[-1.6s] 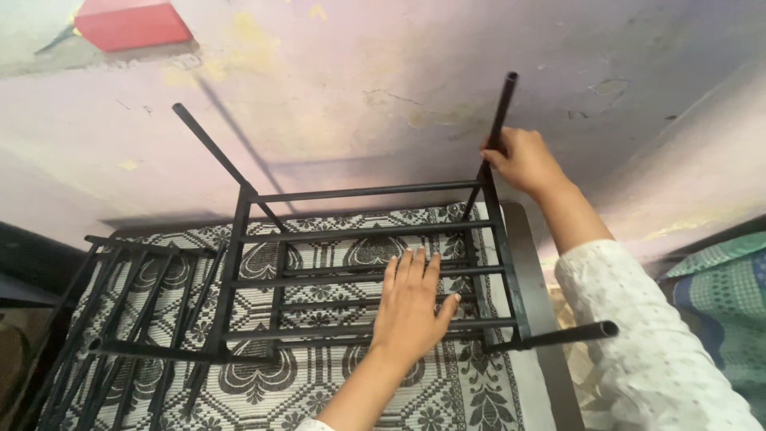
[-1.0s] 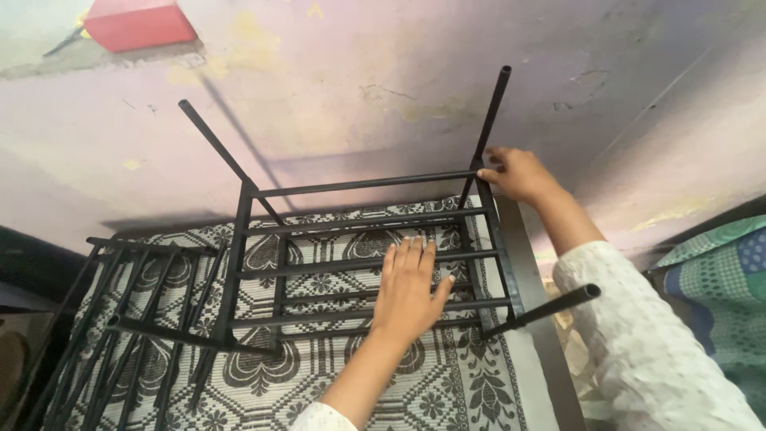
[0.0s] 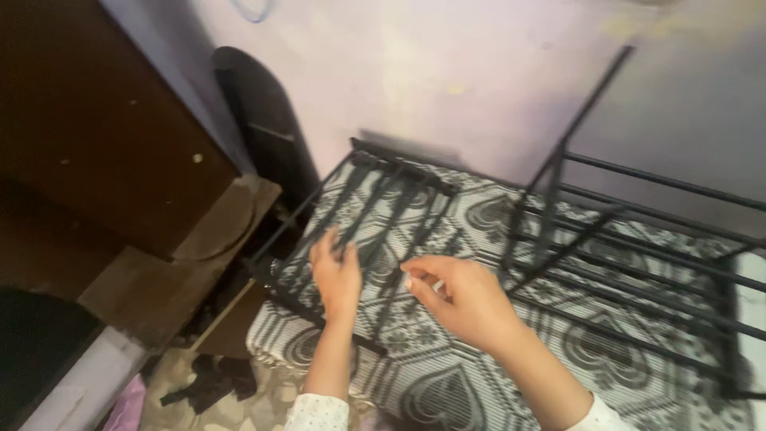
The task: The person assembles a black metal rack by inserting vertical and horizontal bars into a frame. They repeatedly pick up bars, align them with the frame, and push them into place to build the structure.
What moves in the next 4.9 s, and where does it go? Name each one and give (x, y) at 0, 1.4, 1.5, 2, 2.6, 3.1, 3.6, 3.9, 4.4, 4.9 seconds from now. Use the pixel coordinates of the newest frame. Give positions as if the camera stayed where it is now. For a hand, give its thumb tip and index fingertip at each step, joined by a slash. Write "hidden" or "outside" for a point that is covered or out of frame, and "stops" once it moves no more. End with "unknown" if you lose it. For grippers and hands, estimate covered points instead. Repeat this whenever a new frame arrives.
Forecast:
black metal shelf panel: (341, 227) (317, 225) (291, 232) (342, 117) outside outside outside outside outside outside
left hand: (351, 243)/(336, 228) (247, 260)/(227, 249) (210, 266)/(188, 256) (224, 341)/(200, 281) (662, 124)/(649, 120) (622, 102)/(617, 110) (662, 111)/(657, 114) (627, 215)/(611, 173) (648, 206)/(632, 159) (633, 214)/(630, 157)
right hand: (411, 285)/(407, 266) (417, 319)/(416, 296) (447, 331)/(445, 305) outside outside outside outside outside outside outside

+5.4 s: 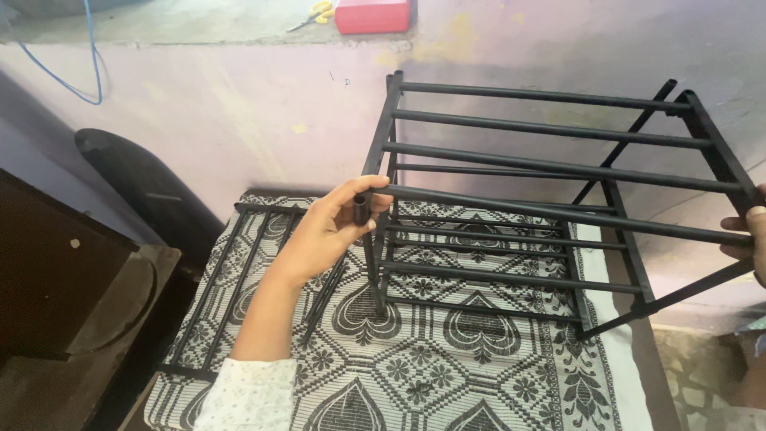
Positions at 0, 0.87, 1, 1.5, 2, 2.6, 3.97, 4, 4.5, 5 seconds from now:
black metal shelf panel: (553, 148) (499, 191) (490, 191) (482, 187) (488, 149) (490, 137) (517, 184) (520, 185) (551, 126) (547, 115)
left hand: (368, 227)/(386, 183) (375, 226)/(383, 189) (375, 227)/(383, 190) (368, 229)/(382, 195) (370, 226)/(345, 169) (368, 224)/(372, 192) (370, 189)/(388, 174) (369, 190)/(390, 172) (353, 152)/(356, 123) (357, 126)/(351, 87)
right hand: (753, 211)/(752, 196) (393, 229)/(385, 165) (386, 228)/(387, 167) (404, 206)/(425, 233) (389, 224)/(423, 211) (392, 193)/(426, 187) (675, 191)/(714, 204) (686, 198)/(724, 216) outside (765, 164)/(745, 143)

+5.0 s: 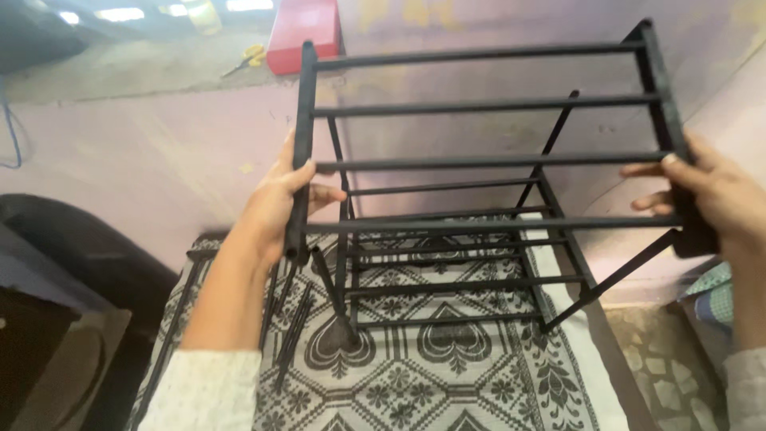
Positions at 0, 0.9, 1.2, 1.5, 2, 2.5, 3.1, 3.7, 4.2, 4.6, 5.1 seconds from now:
black metal shelf panel: (485, 134) (483, 142) (483, 146) (485, 144) (489, 147) (490, 148) (487, 149) (498, 141) (487, 148) (471, 153) (451, 150)
left hand: (311, 164)/(301, 127) (326, 172)/(314, 141) (328, 174)/(314, 144) (327, 178)/(313, 145) (328, 182)/(319, 160) (330, 267)/(324, 214) (332, 264)/(327, 216) (337, 256)/(328, 212) (329, 272)/(321, 221) (333, 271)/(319, 218) (597, 244)/(623, 188)
right hand: (670, 155)/(651, 139) (645, 151)/(627, 144) (640, 157)/(625, 146) (646, 154)/(633, 149) (641, 162)/(629, 162) (640, 158)/(616, 167) (628, 158)/(603, 170) (628, 150)/(597, 169) (639, 156)/(618, 145) (627, 157)/(621, 145) (621, 135)/(599, 128)

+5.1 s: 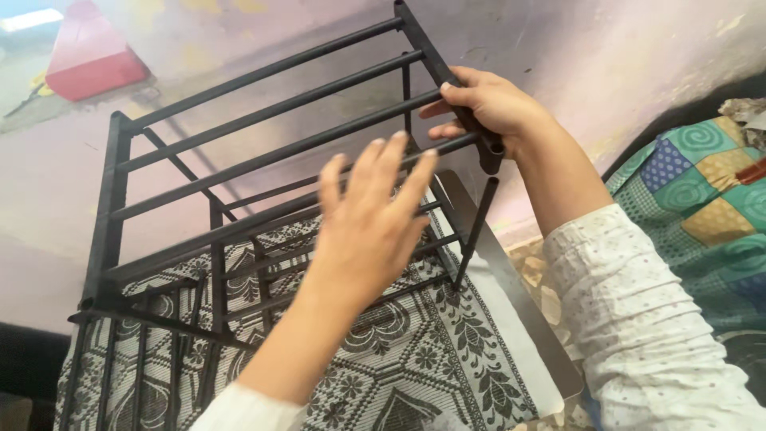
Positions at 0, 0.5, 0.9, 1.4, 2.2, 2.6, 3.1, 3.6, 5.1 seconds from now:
black metal rack frame: (329, 251) (329, 251) (334, 237) (336, 233) (334, 244) (295, 289) (226, 347) (298, 309) (327, 332)
black metal shelf panel: (275, 144) (280, 144) (282, 142) (284, 141) (310, 132) (271, 170) (191, 255) (255, 218) (70, 295)
left hand: (423, 221)/(425, 157) (474, 219)/(457, 183) (495, 192)/(482, 187) (340, 262)/(348, 263) (136, 298)/(191, 278) (202, 316)/(218, 294) outside/(262, 396) (330, 419)/(291, 418) outside
right hand: (449, 83)/(433, 77) (436, 96)/(424, 84) (439, 102)/(427, 88) (469, 168)/(456, 175) (455, 221)/(445, 226) (428, 304)/(418, 300) (378, 374)/(358, 371) (457, 228)/(433, 237) outside/(365, 410)

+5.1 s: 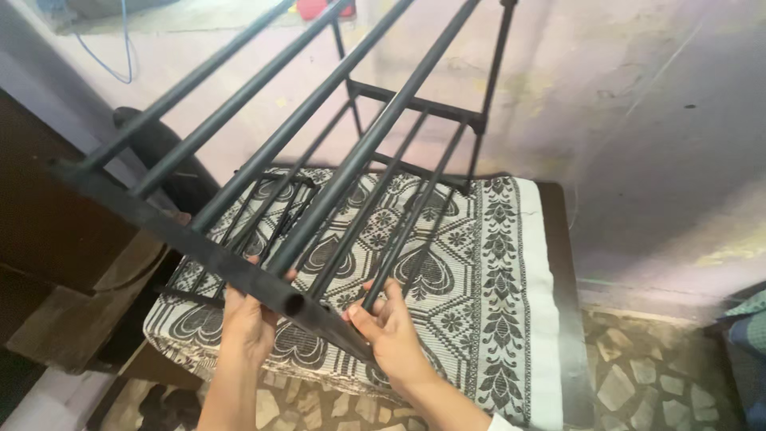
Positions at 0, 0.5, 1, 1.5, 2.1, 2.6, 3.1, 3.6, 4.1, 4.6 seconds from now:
black metal rack frame: (365, 198) (408, 221) (414, 205) (382, 200) (373, 186) (368, 189) (385, 180) (384, 180) (387, 193) (387, 193)
black metal shelf panel: (269, 90) (420, 126) (440, 110) (403, 109) (324, 79) (316, 85) (333, 78) (333, 84) (372, 92) (372, 92)
left hand: (264, 273)/(253, 262) (320, 230)/(322, 228) (331, 200)/(327, 179) (263, 196)/(275, 189) (273, 204)/(277, 189) (274, 196)/(279, 194) (295, 173)/(292, 175) (255, 167)/(282, 175) (286, 126)/(263, 92) (514, 98)/(502, 66)
right hand: (352, 305)/(363, 285) (356, 290)/(379, 276) (338, 243)/(343, 255) (271, 168)/(272, 163) (204, 162)/(212, 163) (211, 172)/(223, 174) (227, 144)/(239, 151) (211, 155)/(213, 151) (426, 90)/(432, 59) (533, 96)/(537, 86)

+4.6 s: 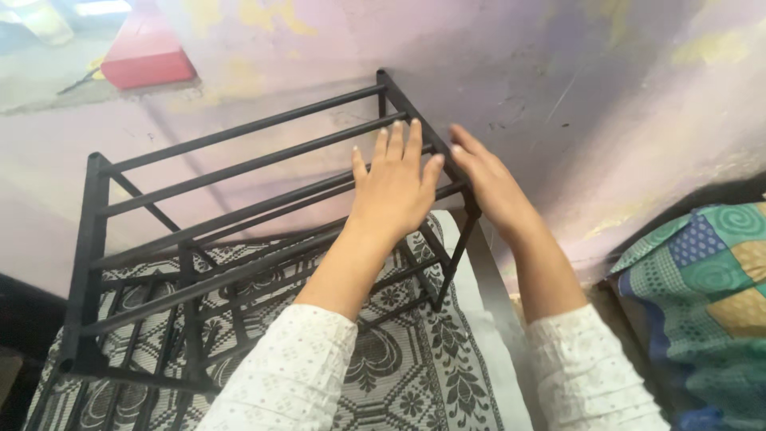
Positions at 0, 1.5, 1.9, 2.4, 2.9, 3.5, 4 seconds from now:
black metal rack frame: (311, 281) (302, 278) (314, 266) (320, 275) (336, 261) (376, 250) (369, 254)
black metal shelf panel: (257, 194) (300, 175) (320, 176) (333, 203) (340, 194) (383, 171) (353, 159)
left hand: (440, 159)/(413, 117) (56, 235)/(69, 214) (103, 284)/(135, 262) (175, 300)/(183, 282) (199, 281)/(188, 258) (248, 234)/(249, 220) (120, 186)/(161, 171)
right hand: (459, 149)/(453, 128) (435, 98)/(417, 87) (445, 155)/(418, 167) (425, 198)/(415, 189) (450, 202)/(438, 202) (483, 212)/(476, 201) (589, 136)/(549, 122)

